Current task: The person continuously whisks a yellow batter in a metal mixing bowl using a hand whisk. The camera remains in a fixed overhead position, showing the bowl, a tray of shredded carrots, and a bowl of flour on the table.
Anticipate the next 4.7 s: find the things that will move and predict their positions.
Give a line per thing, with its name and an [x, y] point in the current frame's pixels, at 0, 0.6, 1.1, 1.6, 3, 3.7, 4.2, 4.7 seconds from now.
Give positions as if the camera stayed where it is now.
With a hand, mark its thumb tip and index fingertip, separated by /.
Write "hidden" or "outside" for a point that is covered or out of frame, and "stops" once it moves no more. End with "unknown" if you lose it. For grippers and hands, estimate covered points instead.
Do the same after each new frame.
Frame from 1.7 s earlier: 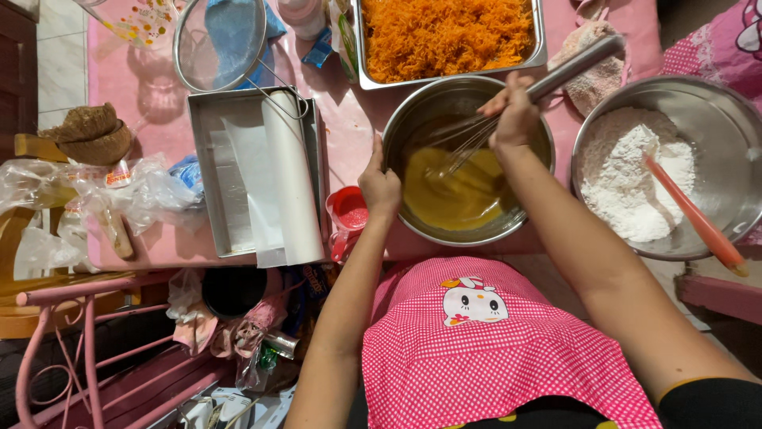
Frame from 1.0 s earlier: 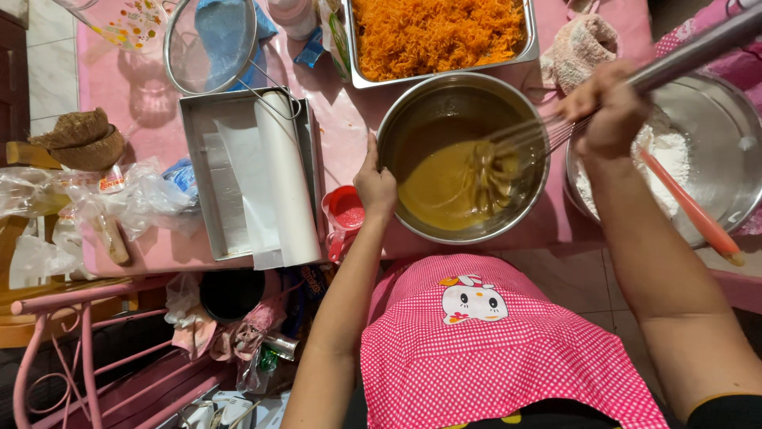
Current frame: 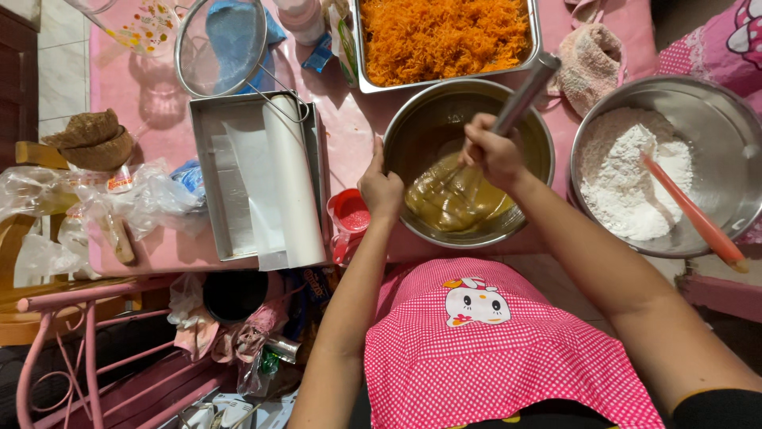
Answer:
metal balloon whisk: [492, 139] [548, 101] [498, 145] [596, 103] [507, 133] [539, 122] [579, 120] [520, 101]
right hand: [466, 124]/[472, 140] [546, 72]/[544, 90] [470, 136]/[483, 150] [599, 67]/[603, 90] [500, 107]/[499, 125] [539, 95]/[528, 118] [575, 85]/[582, 101] [525, 71]/[521, 83]

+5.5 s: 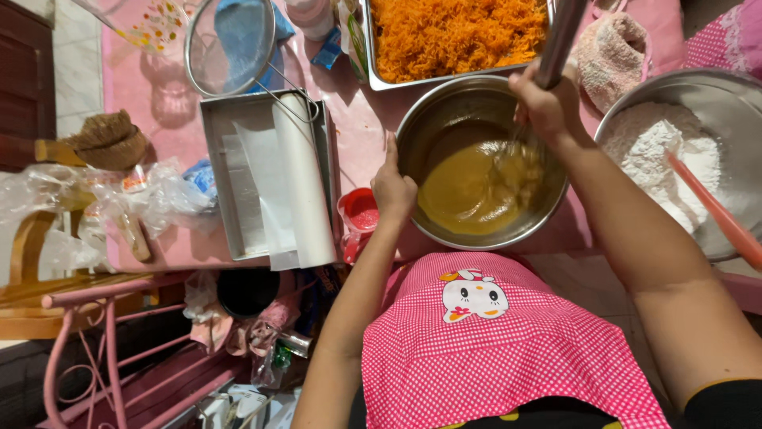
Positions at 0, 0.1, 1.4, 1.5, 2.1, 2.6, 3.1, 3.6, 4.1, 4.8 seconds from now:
metal balloon whisk: [543, 91] [551, 83] [521, 108] [516, 117] [595, 94] [509, 137] [626, 121] [547, 132] [591, 124] [527, 137]
right hand: [511, 75]/[521, 93] [525, 61]/[532, 77] [518, 76]/[516, 99] [502, 92]/[508, 115] [594, 62]/[592, 83] [489, 114]/[490, 137] [625, 86]/[619, 112] [552, 103]/[547, 120] [577, 100]/[581, 120] [509, 122]/[515, 136]

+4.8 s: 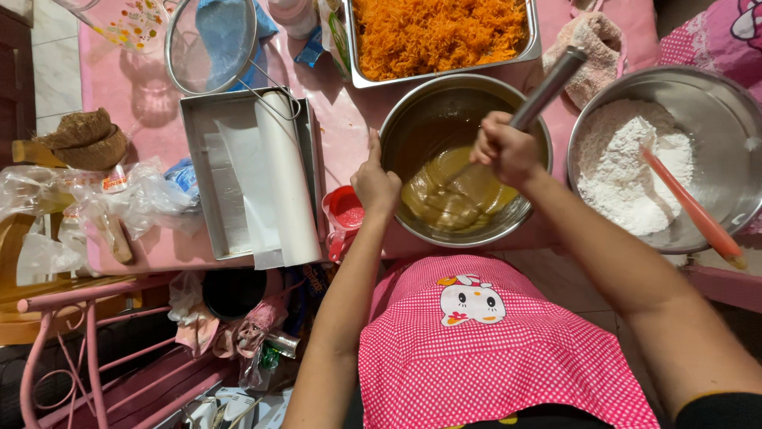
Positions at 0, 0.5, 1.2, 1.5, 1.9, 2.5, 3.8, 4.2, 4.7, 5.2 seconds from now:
metal balloon whisk: [505, 136] [560, 101] [591, 99] [518, 105] [514, 141] [506, 110] [501, 118] [541, 146] [531, 104] [516, 160]
right hand: [487, 121]/[493, 136] [566, 74]/[566, 85] [590, 60]/[588, 85] [522, 73]/[516, 91] [489, 129]/[502, 146] [501, 80]/[497, 101] [494, 91]/[492, 108] [525, 128]/[530, 142] [540, 72]/[531, 90] [498, 145]/[503, 161]

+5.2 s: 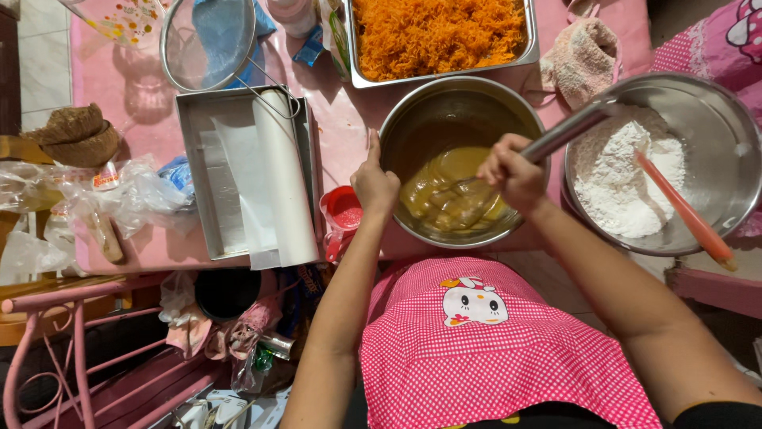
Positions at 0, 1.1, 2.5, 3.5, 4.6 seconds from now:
metal balloon whisk: [517, 162] [524, 151] [614, 115] [580, 128] [582, 132]
right hand: [498, 147]/[503, 162] [513, 134]/[517, 146] [626, 77]/[622, 101] [566, 105]/[568, 127] [594, 101]/[580, 121]

